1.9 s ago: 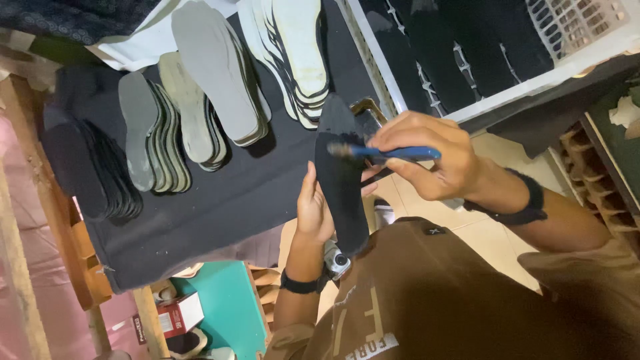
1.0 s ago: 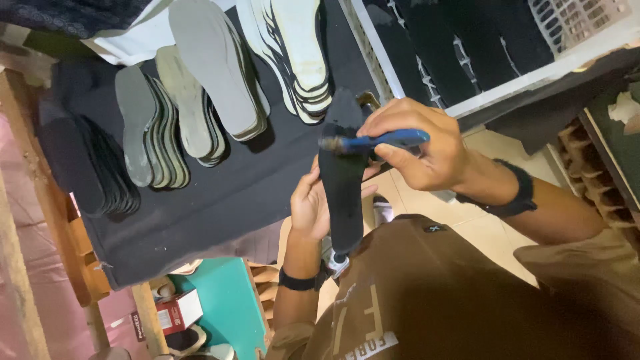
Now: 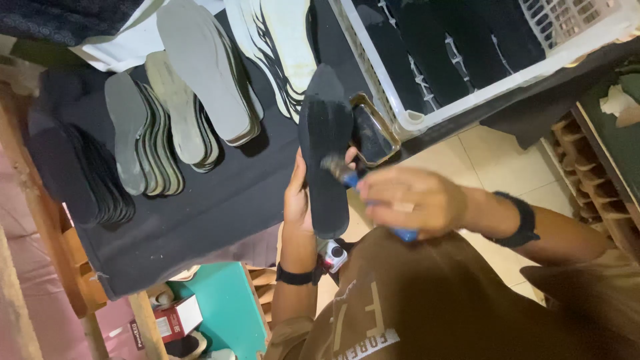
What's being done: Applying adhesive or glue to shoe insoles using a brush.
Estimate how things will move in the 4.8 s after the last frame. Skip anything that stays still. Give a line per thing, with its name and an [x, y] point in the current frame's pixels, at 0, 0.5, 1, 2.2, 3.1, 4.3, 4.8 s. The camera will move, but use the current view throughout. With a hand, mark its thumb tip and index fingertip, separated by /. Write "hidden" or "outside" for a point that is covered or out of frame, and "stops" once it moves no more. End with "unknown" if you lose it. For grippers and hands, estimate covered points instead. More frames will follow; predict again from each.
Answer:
blue-handled glue brush: [368, 196] [379, 169] [370, 231] [211, 277] [162, 310] [185, 292] [209, 252]
black pointed insole: [326, 150] [334, 138] [310, 131] [197, 189] [146, 203] [174, 196] [202, 188]
left hand: [298, 155]/[317, 132] [305, 153]/[321, 125] [287, 153]/[298, 124] [174, 199]/[190, 169] [125, 218]/[141, 189] [153, 208]/[167, 182] [177, 205]/[195, 178]
right hand: [379, 221]/[373, 210] [385, 179]/[380, 167] [378, 244]/[373, 235] [217, 292]/[213, 288] [168, 322]/[161, 318] [189, 305]/[184, 301] [212, 259]/[212, 248]

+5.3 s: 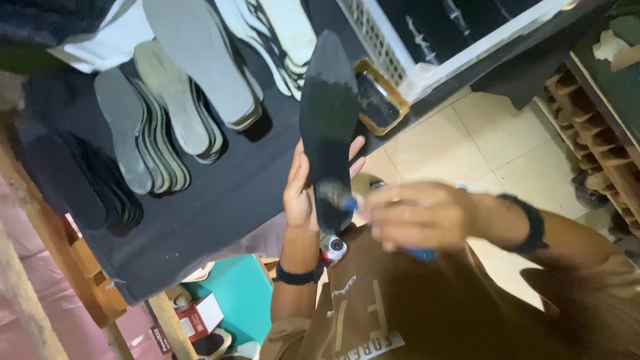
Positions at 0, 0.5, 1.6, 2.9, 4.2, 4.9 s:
blue-handled glue brush: [376, 220] [469, 116] [394, 106] hidden [371, 114] [371, 114]
black pointed insole: [329, 132] [398, 120] [317, 167] [334, 169] outside outside
left hand: [301, 153]/[317, 123] [369, 144]/[385, 119] [297, 182]/[296, 156] [300, 167]/[328, 144] [286, 181]/[290, 163] [303, 178]/[304, 163]
right hand: [382, 227]/[382, 218] [490, 134]/[501, 114] [422, 128]/[400, 117] [374, 111]/[371, 91] outside outside

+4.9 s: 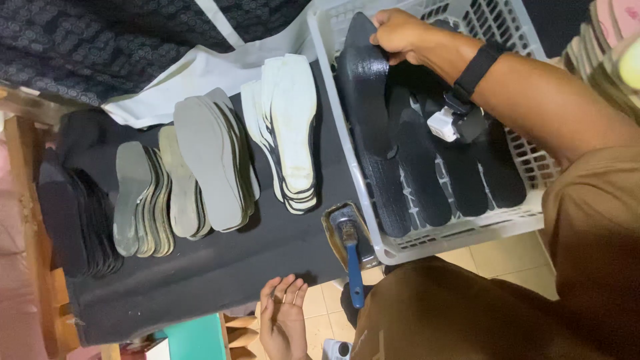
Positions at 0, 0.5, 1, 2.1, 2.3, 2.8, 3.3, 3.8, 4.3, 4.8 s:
black pointed insole: [62, 215] [62, 215] [62, 215] [62, 215] [62, 215] [62, 215] [62, 215] [47, 214] [19, 270] [177, 309]
left hand: [269, 299]/[277, 279] [271, 299]/[278, 281] [272, 300]/[279, 282] [198, 347]/[208, 327] outside/[159, 355] outside outside outside outside [145, 354]/[161, 303]
right hand: [371, 37]/[365, 36] [362, 44]/[356, 41] [363, 51]/[352, 45] unknown

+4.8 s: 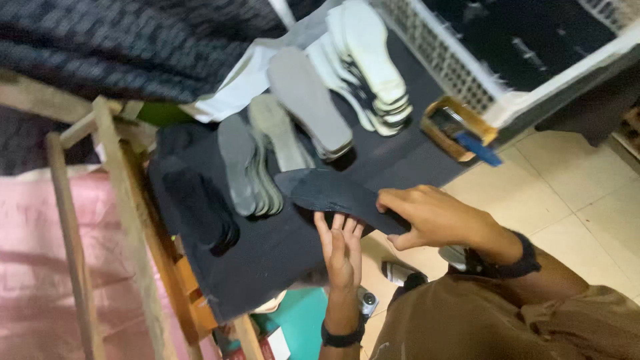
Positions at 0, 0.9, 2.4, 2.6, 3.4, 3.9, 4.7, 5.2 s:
blue-handled glue brush: [470, 142] [500, 129] [542, 116] [554, 114] [555, 191] [548, 114] [553, 147] [539, 133]
black pointed insole: [340, 198] [424, 182] [455, 170] [461, 170] [439, 153] [468, 153] [455, 140] [457, 143]
left hand: [333, 231]/[320, 202] [438, 167]/[438, 157] [441, 171]/[479, 146] [446, 162]/[485, 139] [429, 143]/[467, 115] [455, 139]/[498, 124] [442, 130]/[488, 108] [443, 130]/[483, 107]
right hand: [394, 244]/[386, 210] [538, 146]/[515, 131] [566, 114]/[569, 100] [582, 111]/[592, 93] [600, 185]/[589, 174] [590, 110]/[588, 92] [595, 144]/[581, 131] [570, 129]/[577, 117]

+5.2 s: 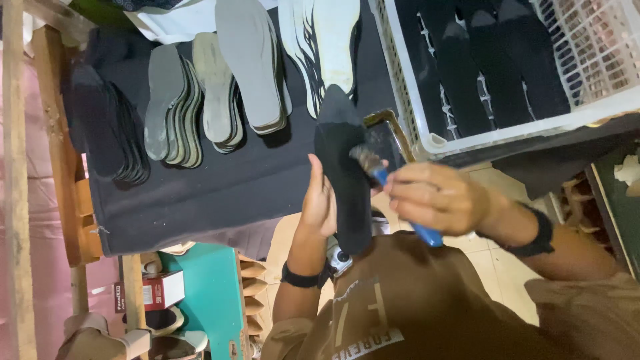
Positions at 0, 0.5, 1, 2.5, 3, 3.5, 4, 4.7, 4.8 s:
blue-handled glue brush: [396, 195] [410, 213] [330, 207] [190, 275] [161, 325] [184, 278] [206, 293] [219, 293] [217, 288]
black pointed insole: [345, 170] [348, 163] [297, 173] [184, 195] [178, 195] [184, 204] [190, 205] [208, 213] [209, 215]
left hand: [309, 156]/[364, 146] [308, 150]/[366, 141] [259, 155]/[308, 140] [151, 192]/[197, 174] [145, 188]/[190, 170] [152, 197]/[194, 180] [157, 199]/[199, 181] [178, 203]/[216, 188] [180, 206]/[221, 191]
right hand: [397, 207]/[398, 200] [415, 227]/[407, 215] [338, 221]/[332, 210] [193, 288]/[188, 279] [178, 339]/[164, 328] [191, 288]/[176, 280] [210, 304]/[203, 293] [221, 301]/[218, 290] [217, 296]/[214, 283]

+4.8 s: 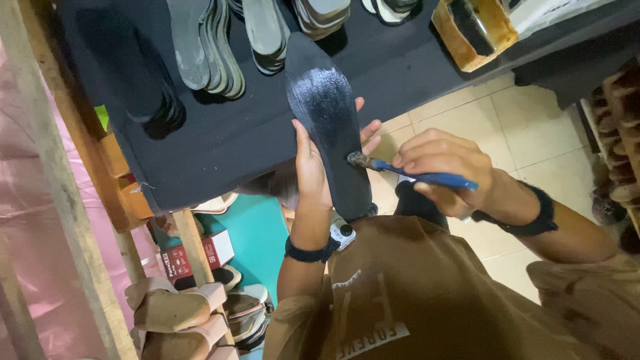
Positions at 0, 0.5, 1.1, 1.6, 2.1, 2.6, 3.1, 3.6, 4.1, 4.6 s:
blue-handled glue brush: [412, 172] [439, 120] [472, 186] [577, 59] [499, 23] [495, 26] [469, 14] stops
black pointed insole: [329, 127] [389, 145] [403, 84] [423, 71] [416, 81] [405, 76] [435, 46] [475, 45] outside outside
left hand: [295, 121]/[341, 96] [360, 135]/[408, 127] [370, 77]/[420, 55] [392, 67]/[432, 40] [386, 77]/[419, 51] [371, 66]/[411, 46] [398, 26]/[458, 29] [435, 17]/[501, 46] [395, 48]/[423, 55] [355, 89]/[366, 80]
right hand: [412, 181]/[410, 166] [440, 132]/[441, 112] [499, 198]/[493, 183] [623, 52]/[628, 37] [523, 53]/[514, 24] [494, 67]/[507, 20] [498, 66]/[512, 24] outside unknown

